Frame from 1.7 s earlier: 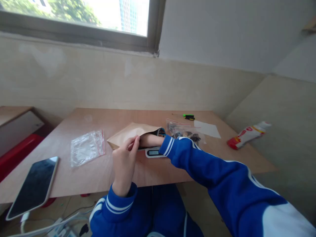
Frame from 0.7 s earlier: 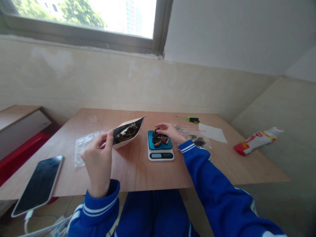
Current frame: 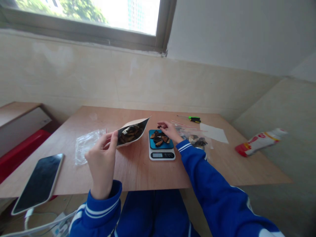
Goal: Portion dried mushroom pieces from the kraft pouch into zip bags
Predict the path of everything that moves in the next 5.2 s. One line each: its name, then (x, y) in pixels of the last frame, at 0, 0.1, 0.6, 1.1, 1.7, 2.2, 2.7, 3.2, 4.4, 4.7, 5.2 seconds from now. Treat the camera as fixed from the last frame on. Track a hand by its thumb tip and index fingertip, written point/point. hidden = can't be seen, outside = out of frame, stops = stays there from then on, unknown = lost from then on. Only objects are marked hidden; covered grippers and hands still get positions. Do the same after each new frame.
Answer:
kraft paper pouch with red label: (131, 134) (131, 134) (132, 134) (133, 134) (133, 134) (135, 139) (133, 138) (133, 135) stops
left hand: (117, 133)/(118, 135) (117, 133)/(118, 135) (119, 134)/(120, 135) (121, 134)/(121, 136) (130, 136)/(131, 137) (144, 147)/(145, 144) (140, 143)/(141, 141) (136, 140)/(137, 138) (123, 137)/(123, 137) (123, 137)/(123, 137) (126, 138)/(125, 139)
right hand: (160, 128)/(156, 124) (162, 128)/(158, 123) (161, 131)/(157, 127) (163, 127)/(159, 127) (150, 139)/(139, 146) unknown

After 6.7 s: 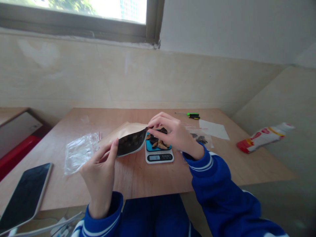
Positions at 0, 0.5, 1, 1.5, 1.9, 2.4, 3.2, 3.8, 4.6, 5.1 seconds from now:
small dark mushroom piece: hidden hidden (169, 137) (202, 108) (207, 108) (154, 143) stops
long tan mushroom slice: hidden hidden hidden hidden hidden hidden (146, 141) (158, 136) (161, 124) (197, 109)
right hand: (151, 131)/(149, 131) (147, 131)/(143, 126) (170, 142)/(167, 139) (203, 114)/(204, 113) (209, 116)/(208, 113) (157, 138)/(155, 132) (149, 143)/(145, 138) (154, 135)/(148, 132) (160, 128)/(158, 123) (202, 112)/(200, 103)

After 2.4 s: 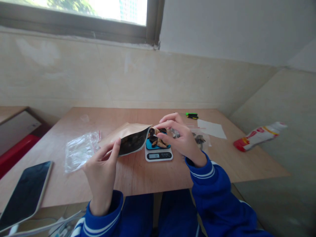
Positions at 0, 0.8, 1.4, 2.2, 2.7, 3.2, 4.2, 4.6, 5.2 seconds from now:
kraft paper pouch with red label: (127, 138) (127, 138) (127, 137) (127, 137) (127, 138) (126, 138) (120, 125) (119, 122) (119, 122)
clear zip bag with red seal: (82, 151) (82, 151) (82, 151) (82, 151) (82, 151) (82, 151) (82, 151) (83, 149) (89, 144)
long tan mushroom slice: hidden (147, 138) (158, 133) (161, 123) (195, 107) (158, 124) hidden hidden hidden
right hand: (158, 135)/(155, 129) (149, 140)/(146, 135) (154, 132)/(149, 130) (160, 126)/(158, 122) (200, 110)/(198, 102) (162, 127)/(156, 119) (186, 153)/(181, 148) (192, 160)/(187, 157) (167, 163)/(160, 157)

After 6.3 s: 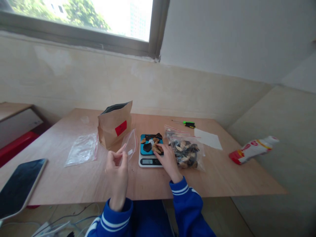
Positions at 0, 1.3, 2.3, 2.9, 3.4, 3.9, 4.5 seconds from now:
clear zip bag with red seal: (124, 150) (123, 156) (121, 159) (123, 159) stops
portion of dried mushroom pieces: (152, 143) (150, 142) (144, 141) (127, 161) (129, 159) stops
right hand: (155, 151)/(156, 146) (150, 146)/(151, 143) (145, 140)/(145, 133) (145, 142)/(144, 140) (146, 136)/(142, 134) (154, 139)/(152, 139) (143, 140)/(138, 135)

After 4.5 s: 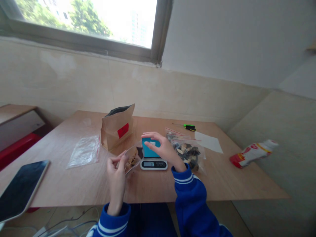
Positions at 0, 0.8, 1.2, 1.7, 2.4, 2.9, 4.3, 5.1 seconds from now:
clear zip bag with red seal: (130, 162) (141, 174) (155, 170) (152, 171) (154, 173) (156, 179) (155, 177) (156, 174)
portion of dried mushroom pieces: (132, 161) (141, 178) (153, 175) (151, 174) (153, 179) (156, 186) (155, 184) (156, 180)
left hand: (125, 154)/(121, 160) (134, 158)/(136, 162) (137, 162)/(137, 163) (132, 163)/(132, 163) (132, 163)/(132, 164) (132, 161)/(131, 163) (138, 163)/(136, 162) (141, 165)/(141, 168)
right hand: (146, 143)/(141, 137) (157, 156)/(158, 158) (178, 156)/(175, 162) (174, 163)/(171, 164) (179, 162)/(172, 165) (182, 166)/(176, 171) (172, 167)/(168, 172) (171, 166)/(167, 166)

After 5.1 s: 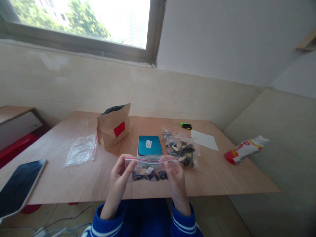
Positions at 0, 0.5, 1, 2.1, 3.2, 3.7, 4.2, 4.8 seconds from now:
clear zip bag with red seal: (150, 169) (148, 168) (146, 167) (137, 167) (135, 171) (136, 171) (139, 168) (138, 167)
portion of dried mushroom pieces: (149, 174) (148, 171) (146, 169) (135, 170) (135, 173) (136, 174) (140, 170) (138, 169)
left hand: (135, 160)/(135, 163) (135, 158)/(134, 160) (134, 160)/(133, 158) (131, 163)/(134, 162) (127, 162)/(128, 163) (130, 164)/(131, 161) (138, 164)/(139, 164) (132, 164)/(132, 163)
right hand: (164, 161)/(161, 162) (160, 159)/(159, 161) (159, 159)/(166, 149) (138, 161)/(138, 163) (144, 162)/(137, 168) (141, 165)/(141, 168) (147, 160)/(142, 168) (146, 162)/(145, 164)

